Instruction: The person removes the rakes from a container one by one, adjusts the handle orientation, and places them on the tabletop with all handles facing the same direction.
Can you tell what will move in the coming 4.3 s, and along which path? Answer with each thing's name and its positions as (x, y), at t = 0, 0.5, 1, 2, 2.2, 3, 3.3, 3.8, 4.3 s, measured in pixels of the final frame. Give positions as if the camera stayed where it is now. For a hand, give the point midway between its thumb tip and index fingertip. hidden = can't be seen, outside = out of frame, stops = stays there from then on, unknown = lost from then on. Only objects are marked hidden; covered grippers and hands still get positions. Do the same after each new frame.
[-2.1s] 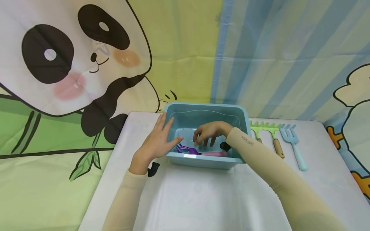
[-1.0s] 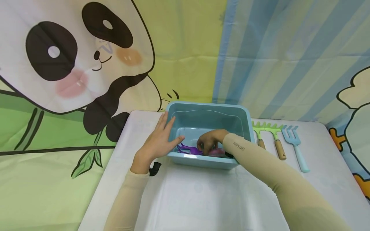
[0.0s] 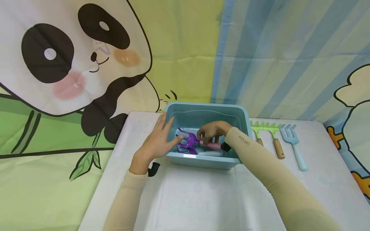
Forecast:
purple rake with pink handle: (201, 142) (200, 138) (206, 125) (255, 129) (267, 139) (277, 174) (274, 185) (272, 188) (272, 187)
right hand: (200, 145) (199, 139) (204, 127) (253, 131) (264, 140) (275, 177) (273, 187) (270, 191) (270, 189)

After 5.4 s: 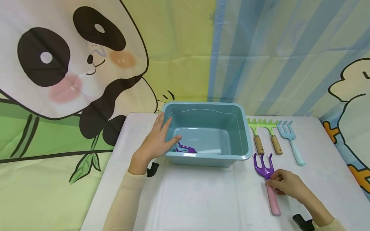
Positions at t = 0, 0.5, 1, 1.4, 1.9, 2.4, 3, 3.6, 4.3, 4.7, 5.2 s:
light blue rake: (198, 152) (198, 152) (198, 152) (198, 152) (198, 152) (198, 152) (198, 152) (197, 152) (197, 145) (197, 138) (198, 130)
right hand: (269, 181) (264, 148) (228, 124) (202, 130) (197, 141) (198, 149) (200, 156) (201, 156) (199, 147) (199, 141) (197, 133)

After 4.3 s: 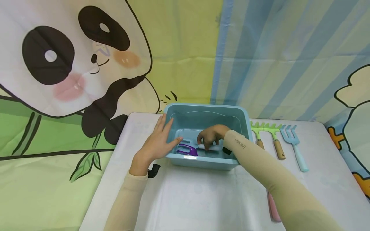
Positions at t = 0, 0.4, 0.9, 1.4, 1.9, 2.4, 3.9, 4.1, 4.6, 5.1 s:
light blue rake: (199, 147) (199, 140) (200, 132) (205, 125) (214, 116) (237, 123) (290, 177) (293, 183) (293, 188) (293, 188)
right hand: (201, 149) (201, 143) (199, 135) (203, 128) (214, 120) (236, 128) (291, 180) (293, 186) (293, 193) (291, 192)

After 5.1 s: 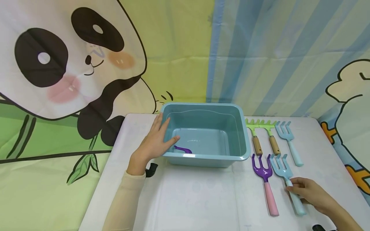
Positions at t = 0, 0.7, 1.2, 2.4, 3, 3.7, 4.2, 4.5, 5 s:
right hand: (287, 187) (285, 185) (278, 160) (193, 122) (190, 148) (194, 159) (198, 160) (199, 160) (194, 151)

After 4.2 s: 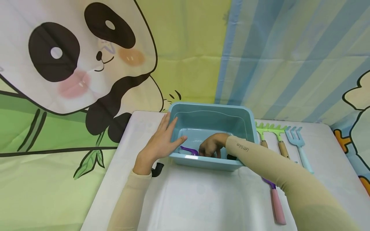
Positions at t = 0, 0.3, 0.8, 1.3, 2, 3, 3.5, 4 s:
purple rake with pink handle: (197, 154) (198, 154) (201, 150) (203, 140) (213, 124) (278, 147) (305, 172) hidden
right hand: (204, 162) (205, 162) (200, 153) (203, 143) (213, 127) (278, 152) (306, 177) unknown

